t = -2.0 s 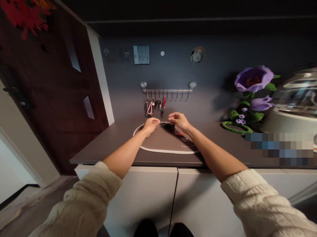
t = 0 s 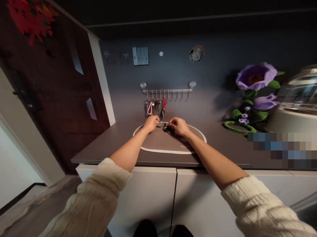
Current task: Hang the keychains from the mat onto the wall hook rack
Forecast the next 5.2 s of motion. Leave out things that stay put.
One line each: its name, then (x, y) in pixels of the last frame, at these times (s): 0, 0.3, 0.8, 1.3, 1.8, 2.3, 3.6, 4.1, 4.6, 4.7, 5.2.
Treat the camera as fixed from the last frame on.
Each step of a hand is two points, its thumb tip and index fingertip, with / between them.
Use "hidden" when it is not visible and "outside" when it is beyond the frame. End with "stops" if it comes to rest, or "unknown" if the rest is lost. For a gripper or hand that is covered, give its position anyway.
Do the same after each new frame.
small silver key on ring: (161, 123) (164, 121) (166, 122) (167, 118) (171, 112) (170, 100) (168, 103) stops
left hand: (157, 122)/(160, 122) (161, 119)/(164, 117) (163, 119)/(164, 115) (163, 120)/(163, 118) (166, 123)/(166, 124) (161, 122)/(162, 123) (161, 123)/(162, 123) (162, 124)/(164, 123) (163, 124)/(163, 125) stops
right hand: (171, 124)/(169, 124) (170, 119)/(168, 121) (167, 121)/(168, 122) (169, 116)/(171, 118) (171, 109)/(173, 113) (171, 95)/(171, 98) (172, 107)/(172, 105) (174, 118)/(173, 116) stops

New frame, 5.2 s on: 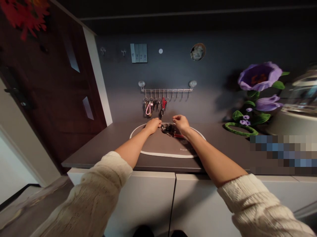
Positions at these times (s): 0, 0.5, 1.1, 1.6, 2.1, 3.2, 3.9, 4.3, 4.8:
small black-headed key: (162, 127) (161, 125) (164, 119) (166, 118) (173, 109) (173, 104) stops
left hand: (160, 125)/(160, 127) (159, 120)/(160, 122) (163, 116)/(163, 117) (165, 115)/(165, 115) (165, 117)/(166, 119) (165, 123)/(165, 124) (165, 123)/(167, 124) (161, 126)/(167, 125) (162, 128)/(164, 129)
right hand: (173, 120)/(172, 118) (170, 121)/(169, 119) (166, 118)/(165, 118) (167, 115)/(167, 117) (174, 106)/(175, 108) (175, 100)/(175, 101) (178, 106)/(177, 106) (175, 114)/(175, 115) (172, 119)/(170, 120)

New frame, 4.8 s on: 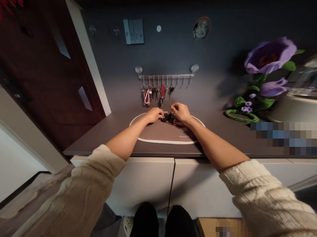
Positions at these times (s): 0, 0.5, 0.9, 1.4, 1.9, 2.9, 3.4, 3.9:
black key bunch with brown strap: (167, 118) (164, 116) (163, 110) (164, 106) (167, 107) (171, 108) (171, 110) (168, 107)
left hand: (162, 117)/(164, 118) (163, 111)/(162, 112) (162, 105)/(161, 107) (160, 102)/(160, 104) (162, 102)/(162, 104) (164, 103)/(164, 102) (171, 101)/(171, 101) (167, 99)/(167, 99)
right hand: (172, 107)/(170, 108) (170, 109)/(168, 109) (171, 106)/(169, 106) (173, 100)/(172, 99) (168, 106)/(167, 106) (171, 101)/(171, 102) (171, 100)/(170, 100) (169, 100)/(170, 103)

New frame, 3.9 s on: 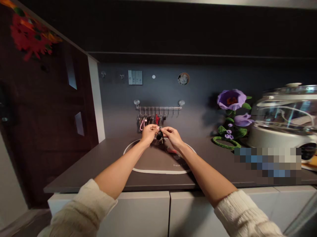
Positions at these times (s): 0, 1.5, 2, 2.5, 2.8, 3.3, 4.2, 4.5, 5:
black key bunch with brown strap: (160, 135) (170, 123) stops
dark key with long silver blade: hidden (162, 141) (162, 141) (162, 141) (162, 141) (160, 142) (164, 138) (164, 137) (169, 135)
left hand: (160, 128)/(159, 128) (160, 135)/(161, 136) (164, 142)/(167, 141) (159, 142)/(160, 141) (161, 143)/(159, 142) (156, 142)/(157, 143) (159, 137)/(160, 138) (159, 136)/(160, 138) (165, 142)/(165, 141)
right hand: (161, 129)/(162, 131) (172, 115)/(171, 117) (173, 122)/(173, 123) unknown

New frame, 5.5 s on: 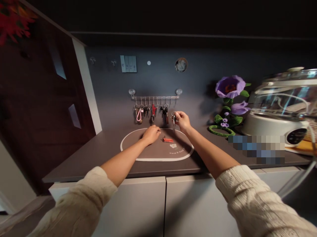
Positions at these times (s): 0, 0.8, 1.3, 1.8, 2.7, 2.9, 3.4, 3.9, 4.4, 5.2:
dark key with long silver blade: (174, 118) (173, 108) (173, 109) stops
orange-red tag keychain: (168, 140) (168, 140) (168, 140) (168, 140) (166, 140) (166, 138) (161, 131) (162, 130) (168, 124) (178, 108)
left hand: (160, 132)/(160, 132) (161, 134)/(161, 136) (160, 134)/(160, 136) (160, 134)/(162, 134) (163, 138)/(162, 140) (161, 135)/(161, 137) (161, 127)/(159, 128) (163, 126)/(160, 126) (162, 131)/(162, 133) (163, 139)/(163, 140)
right hand: (175, 112)/(175, 114) (175, 101)/(174, 102) (174, 105)/(173, 106) (174, 111)/(174, 110) (168, 132)/(167, 132) (167, 131)/(166, 131) (163, 128)/(163, 129) (163, 127)/(163, 128) (169, 120)/(170, 122) (178, 105)/(177, 105)

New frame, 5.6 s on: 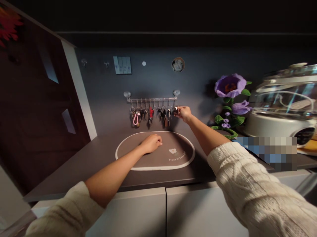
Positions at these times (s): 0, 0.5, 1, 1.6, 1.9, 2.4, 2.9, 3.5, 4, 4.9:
pink loop keychain: (136, 118) (136, 118) (136, 118) (136, 118) (136, 118) (142, 113) (136, 103) (143, 122) (144, 138) (137, 144)
red fob keychain with keys: (151, 113) (151, 113) (151, 113) (151, 113) (151, 113) (153, 111) (150, 104) (154, 140) stops
black key bunch with brown strap: (164, 117) (164, 117) (164, 117) (164, 117) (164, 117) (162, 111) (164, 117) (167, 126) (167, 139) (167, 139)
orange-red tag keychain: (177, 112) (174, 111) (174, 111) (174, 111) (174, 111) (169, 107) hidden hidden hidden hidden
silver key bunch: (132, 115) (132, 115) (132, 115) (132, 115) (132, 115) (137, 111) (132, 104) (139, 119) (145, 148) (145, 148)
left hand: (162, 143)/(161, 145) (161, 141)/(161, 141) (151, 136)/(134, 113) (138, 136)/(124, 119) (141, 116)/(131, 113) (151, 110)/(143, 112) (145, 99)/(139, 100) (151, 126)/(144, 122) (148, 139)/(148, 139) (141, 124)/(138, 129)
right hand: (177, 110)/(176, 108) (178, 113)/(178, 114) (165, 129)/(174, 109) (168, 131)/(168, 118) (170, 110)/(181, 105) (158, 110)/(176, 107) unknown

